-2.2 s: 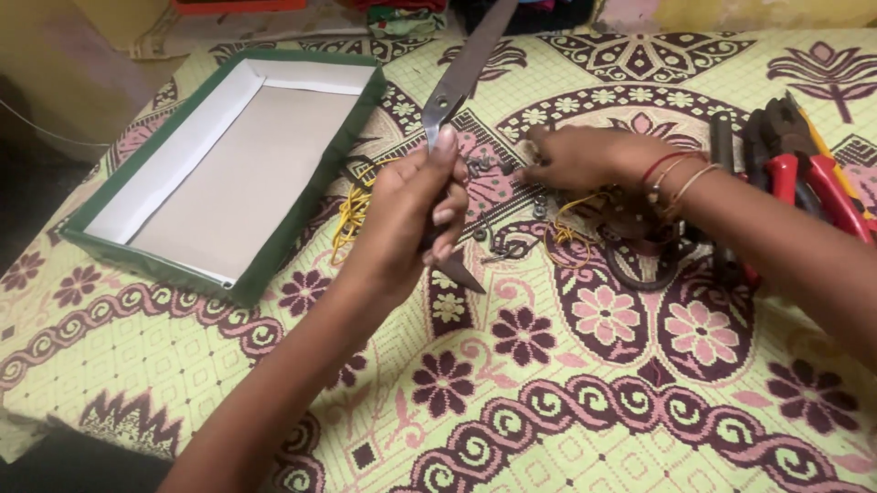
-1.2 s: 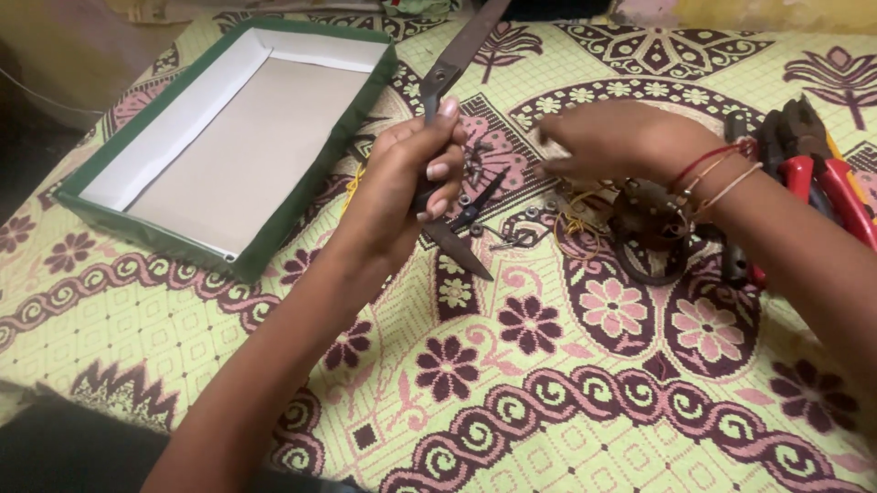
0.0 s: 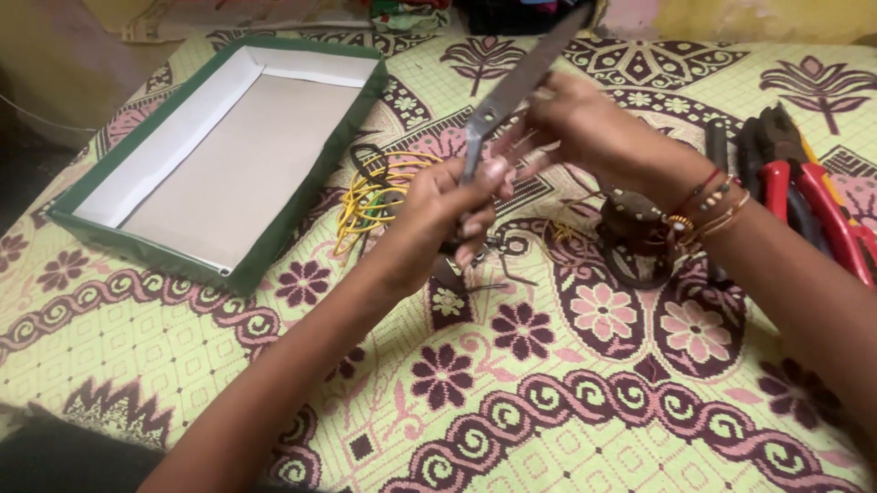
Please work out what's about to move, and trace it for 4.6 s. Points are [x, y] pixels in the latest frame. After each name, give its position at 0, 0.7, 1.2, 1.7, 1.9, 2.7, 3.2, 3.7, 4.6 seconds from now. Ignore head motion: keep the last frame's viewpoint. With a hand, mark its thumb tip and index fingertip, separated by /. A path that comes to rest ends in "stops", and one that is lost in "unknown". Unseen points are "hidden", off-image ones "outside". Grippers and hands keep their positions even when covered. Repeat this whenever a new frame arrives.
scissor half with small loop handle: [486, 118] [460, 103] [516, 173] [539, 208] [548, 207] [543, 230] [546, 236] [546, 225] [543, 196]
scissor half with large loop handle: [444, 268] [444, 268] [444, 268] [444, 268] [444, 268] [444, 268] [444, 268] [444, 268] [399, 260]
bundle of yellow wire: [377, 200] [377, 200] [377, 200] [377, 200] [377, 200] [377, 200] [377, 200] [377, 200] [403, 165]
left hand: [501, 175]/[501, 206] [467, 150]/[479, 184] [533, 220]/[524, 261] [558, 264]/[533, 282] [559, 266]/[540, 260] [557, 273]/[547, 249] [566, 280]/[553, 226] [559, 278]/[543, 231] [422, 227]/[431, 217]
right hand: [526, 101]/[507, 101] [554, 45]/[504, 82] [521, 143]/[525, 150] [550, 172]/[566, 113] [558, 176]/[567, 120] [546, 214]/[552, 206] [562, 209]/[546, 212] [570, 200]/[545, 201] [448, 275]/[513, 255]

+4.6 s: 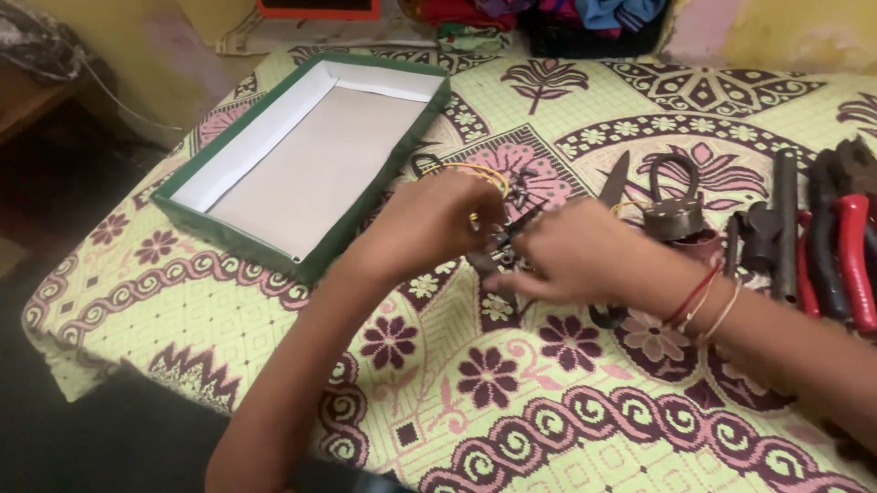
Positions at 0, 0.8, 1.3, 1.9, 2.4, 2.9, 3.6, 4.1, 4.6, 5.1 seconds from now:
scissor half with large loop handle: [482, 263] [478, 221] [467, 216] [582, 253] [702, 316] [755, 323] [768, 312] [767, 314] [749, 315] [749, 332]
bundle of yellow wire: [473, 178] [430, 151] [421, 149] [446, 159] [434, 194] stops
left hand: [483, 237]/[492, 228] [411, 179]/[412, 173] [421, 169]/[403, 175] [426, 166]/[413, 153] [605, 277]/[595, 302] [595, 248]/[614, 276] [579, 241]/[603, 251] [579, 231]/[608, 248] [579, 231]/[604, 238] [585, 232]/[583, 213]
right hand: [504, 286]/[570, 271] [509, 239]/[547, 234] [517, 229]/[504, 209] [740, 276]/[726, 266] outside/[856, 359] outside/[846, 357] outside/[861, 347] outside/[867, 355] outside/[867, 354] outside/[862, 354]

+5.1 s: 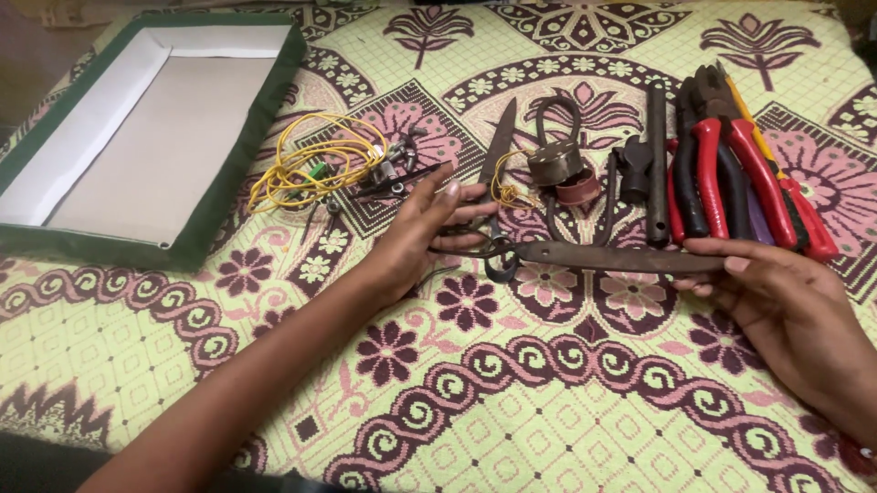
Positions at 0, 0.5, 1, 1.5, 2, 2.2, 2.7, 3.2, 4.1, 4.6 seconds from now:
scissor half with large loop handle: [575, 255] [591, 238] [584, 246] [588, 246] [587, 246] [588, 247] [579, 256] [578, 253] [574, 255] [583, 241]
left hand: [453, 183]/[457, 164] [460, 200]/[481, 192] [450, 184]/[488, 213] [460, 198]/[485, 220] [455, 193]/[476, 213] [459, 198]/[478, 220] [455, 196]/[480, 215] [455, 193]/[482, 212] [424, 162]/[471, 207] [451, 180]/[484, 219]
right hand: [744, 260]/[703, 257] [759, 256]/[732, 231] [732, 265]/[709, 239] [737, 252]/[730, 217] [745, 266]/[741, 222] [742, 261]/[734, 223] [696, 289]/[690, 243] [690, 300]/[682, 259] [686, 305]/[670, 270] [708, 260]/[680, 262]

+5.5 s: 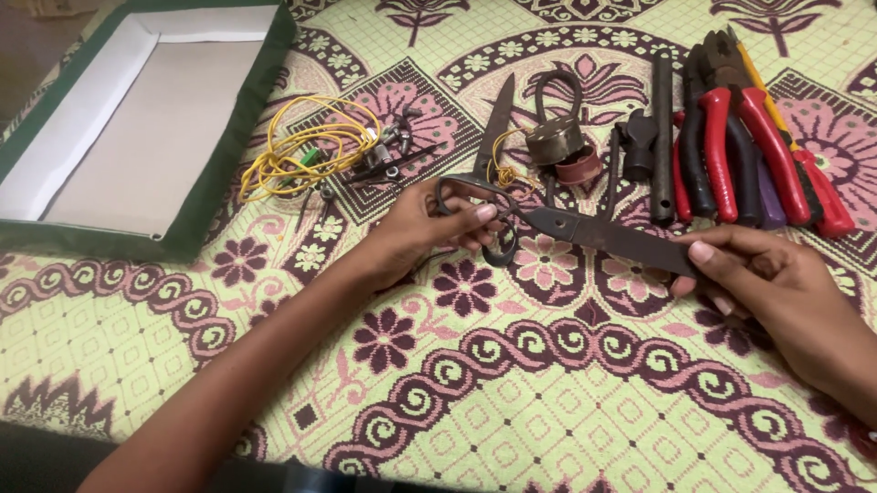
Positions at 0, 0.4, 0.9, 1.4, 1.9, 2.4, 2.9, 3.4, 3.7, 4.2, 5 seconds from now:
scissor half with large loop handle: [586, 230] [587, 231] [587, 226] [591, 233] [592, 234] [589, 233] [587, 234] [587, 246] [587, 243] [596, 230] [600, 266]
left hand: [484, 215]/[479, 208] [482, 220]/[484, 205] [479, 216]/[478, 206] [491, 217]/[488, 205] [487, 214]/[483, 199] [484, 216]/[480, 200] [482, 218]/[482, 202] [491, 228]/[486, 211] [491, 228]/[486, 213] [468, 174]/[490, 179] [478, 193]/[496, 210]
right hand: [697, 251]/[677, 247] [707, 246]/[678, 241] [710, 257]/[685, 240] [691, 263]/[679, 246] [693, 271]/[679, 236] [690, 274]/[678, 237] [671, 286]/[684, 241] [660, 306]/[667, 269] [659, 299]/[661, 260] [697, 265]/[684, 285] [694, 266]/[676, 290]

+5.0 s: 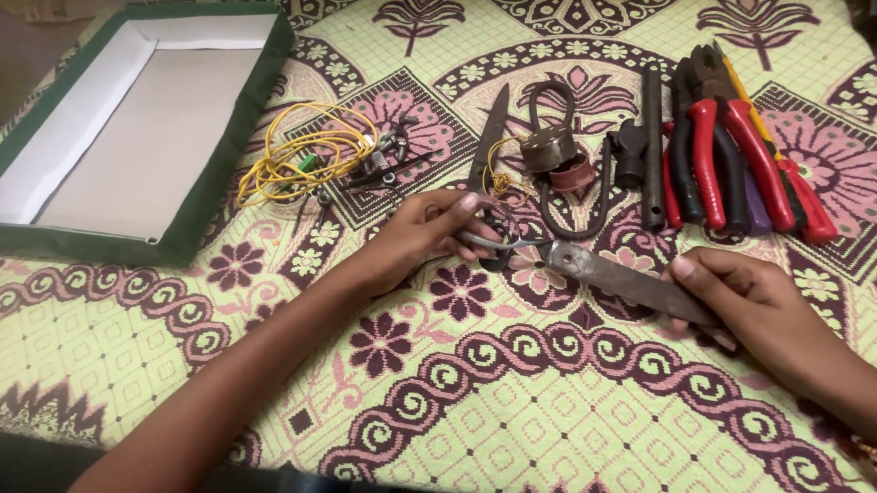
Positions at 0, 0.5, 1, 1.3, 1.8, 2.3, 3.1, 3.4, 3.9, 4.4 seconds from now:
scissor half with large loop handle: [592, 270] [586, 243] [588, 234] [584, 245] [589, 238] [601, 211] [548, 121] [491, 134] [474, 145] [476, 159]
left hand: [471, 197]/[489, 214] [448, 176]/[479, 190] [450, 182]/[476, 184] [447, 176]/[473, 186] [449, 177]/[471, 206] [449, 177]/[478, 224] [479, 228]/[472, 228] [481, 234]/[459, 250] [472, 243]/[444, 256] [471, 240]/[452, 260]
right hand: [683, 270]/[665, 293] [708, 272]/[672, 254] [704, 262]/[674, 243] [697, 307]/[689, 262] [699, 286]/[695, 240] [746, 227]/[721, 248] outside [494, 28]/[498, 31] [453, 101]/[482, 59] [455, 132]/[480, 59]

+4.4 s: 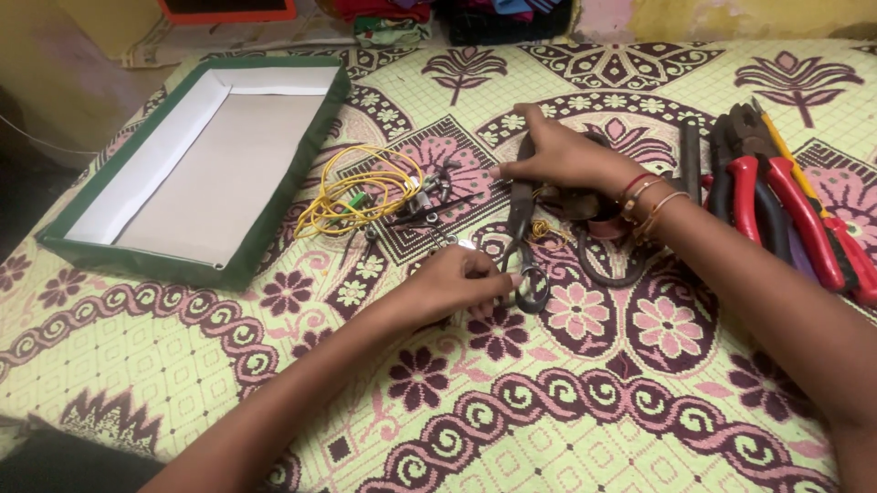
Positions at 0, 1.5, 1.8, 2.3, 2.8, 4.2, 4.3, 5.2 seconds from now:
scissor half with large loop handle: [521, 205] [529, 211] [532, 209] [528, 187] stops
left hand: [514, 284]/[493, 302] [519, 260]/[493, 291] [471, 226]/[449, 242] [442, 229]/[428, 227] [428, 239]/[429, 225] [433, 238]/[432, 225] [431, 239]/[431, 226] [426, 240]/[432, 228]
right hand: [500, 179]/[525, 112] [520, 172]/[535, 155] [510, 173]/[518, 148] [484, 269]/[469, 257] [484, 280]/[460, 259] [475, 251]/[489, 242] [471, 254]/[477, 245] [482, 271]/[491, 269]

